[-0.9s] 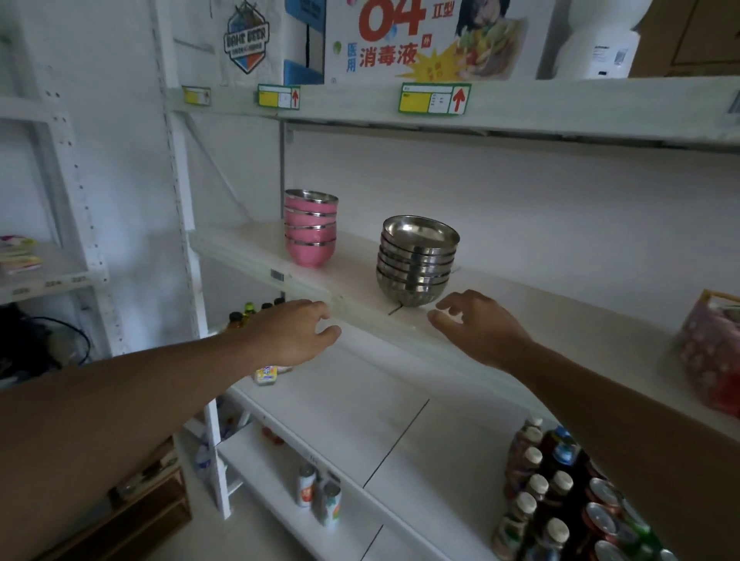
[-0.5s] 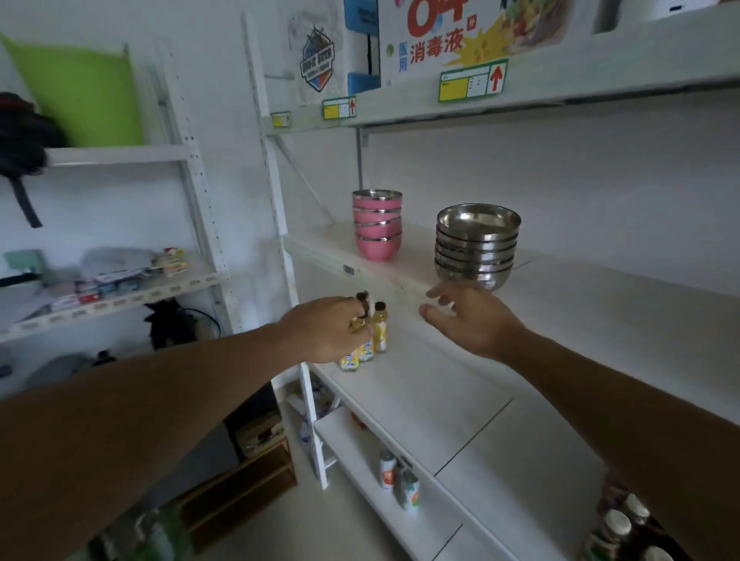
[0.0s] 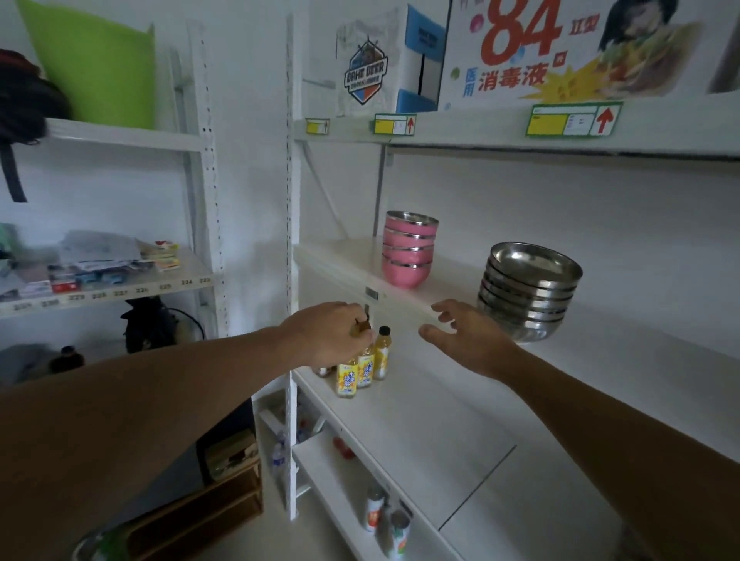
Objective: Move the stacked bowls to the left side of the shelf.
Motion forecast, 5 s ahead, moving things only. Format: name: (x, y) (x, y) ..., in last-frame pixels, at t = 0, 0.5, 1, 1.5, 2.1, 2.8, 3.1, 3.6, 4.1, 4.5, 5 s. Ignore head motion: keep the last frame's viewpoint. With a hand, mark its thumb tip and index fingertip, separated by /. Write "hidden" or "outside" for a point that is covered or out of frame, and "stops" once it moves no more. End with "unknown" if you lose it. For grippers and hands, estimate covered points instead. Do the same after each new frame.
stack of pink bowls: (408, 249) (408, 249) (406, 246) (376, 234) (375, 227) (391, 223) (399, 223) stops
left hand: (374, 331)/(360, 327) (354, 287)/(353, 268) (387, 273)/(383, 250) (363, 257)/(366, 241) (359, 248)/(365, 236) (368, 228)/(375, 227) (379, 225)/(385, 228) (359, 239)/(361, 230) (347, 246)/(350, 233) (340, 271)/(339, 258) (367, 320)/(373, 304)
right hand: (419, 326)/(433, 305) (393, 284)/(418, 269) (390, 262)/(412, 267) (359, 252)/(383, 251) (355, 242)/(380, 241) (398, 236)/(394, 234) (406, 233)/(402, 232) (390, 248)/(406, 238) (378, 259)/(396, 249) (388, 283)/(403, 268) (422, 336)/(438, 323)

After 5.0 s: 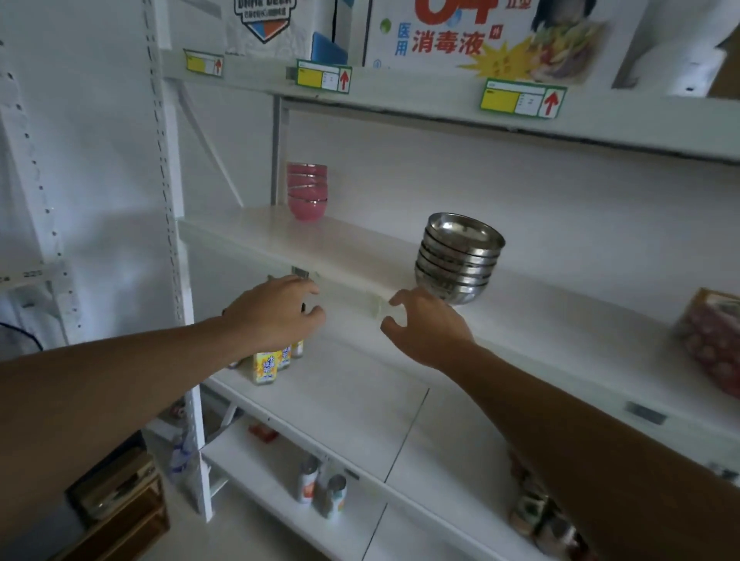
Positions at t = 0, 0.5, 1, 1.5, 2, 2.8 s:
stack of stainless steel bowls: (458, 258) (458, 258) (450, 259) (394, 246) (344, 231) (334, 215)
left hand: (321, 308)/(318, 288) (421, 305)/(392, 279) (440, 298)/(418, 266) (380, 281)/(364, 251) (326, 263)/(317, 236) (319, 240)/(316, 222)
right hand: (383, 316)/(391, 300) (490, 312)/(516, 275) (467, 303)/(470, 270) (406, 289)/(412, 260) (349, 272)/(359, 248) (338, 245)/(353, 227)

